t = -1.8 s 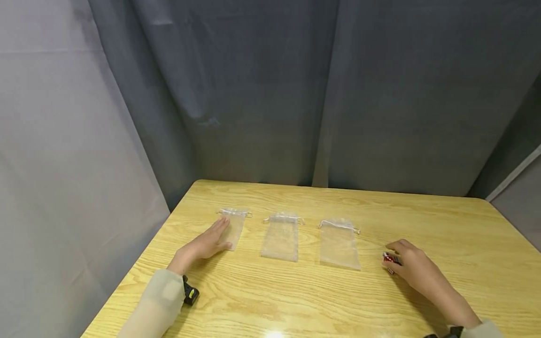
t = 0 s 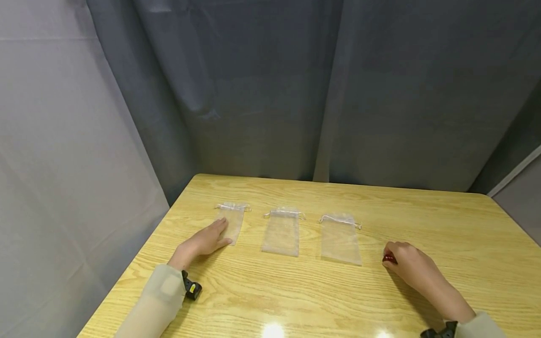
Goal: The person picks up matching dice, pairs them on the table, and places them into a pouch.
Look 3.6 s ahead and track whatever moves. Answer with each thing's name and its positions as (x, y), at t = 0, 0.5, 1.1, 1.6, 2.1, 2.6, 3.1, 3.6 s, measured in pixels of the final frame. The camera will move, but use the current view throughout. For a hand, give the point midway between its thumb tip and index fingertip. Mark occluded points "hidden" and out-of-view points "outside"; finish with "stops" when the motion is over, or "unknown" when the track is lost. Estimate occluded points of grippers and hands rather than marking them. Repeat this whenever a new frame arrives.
red die: (389, 258) (390, 258) (388, 251) (390, 254) (382, 256) (358, 255) (338, 254) hidden
right hand: (389, 261) (387, 262) (390, 250) (393, 253) (385, 254) (363, 253) (343, 251) unknown

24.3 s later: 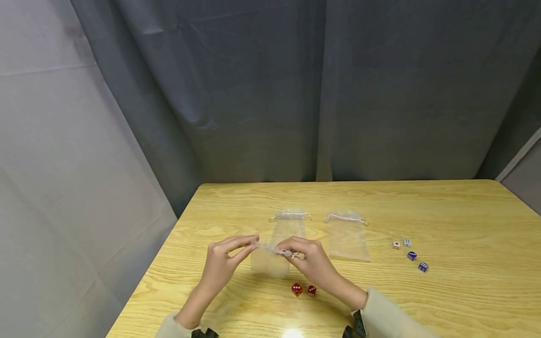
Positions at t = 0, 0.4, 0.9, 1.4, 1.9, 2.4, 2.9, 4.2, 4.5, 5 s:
left hand: (265, 241) (262, 250) (261, 252) (262, 256) (263, 261) (264, 265) stops
right hand: (285, 250) (283, 252) (288, 249) (289, 252) (288, 257) (287, 261) (286, 260) (311, 270) (312, 285) (315, 289)

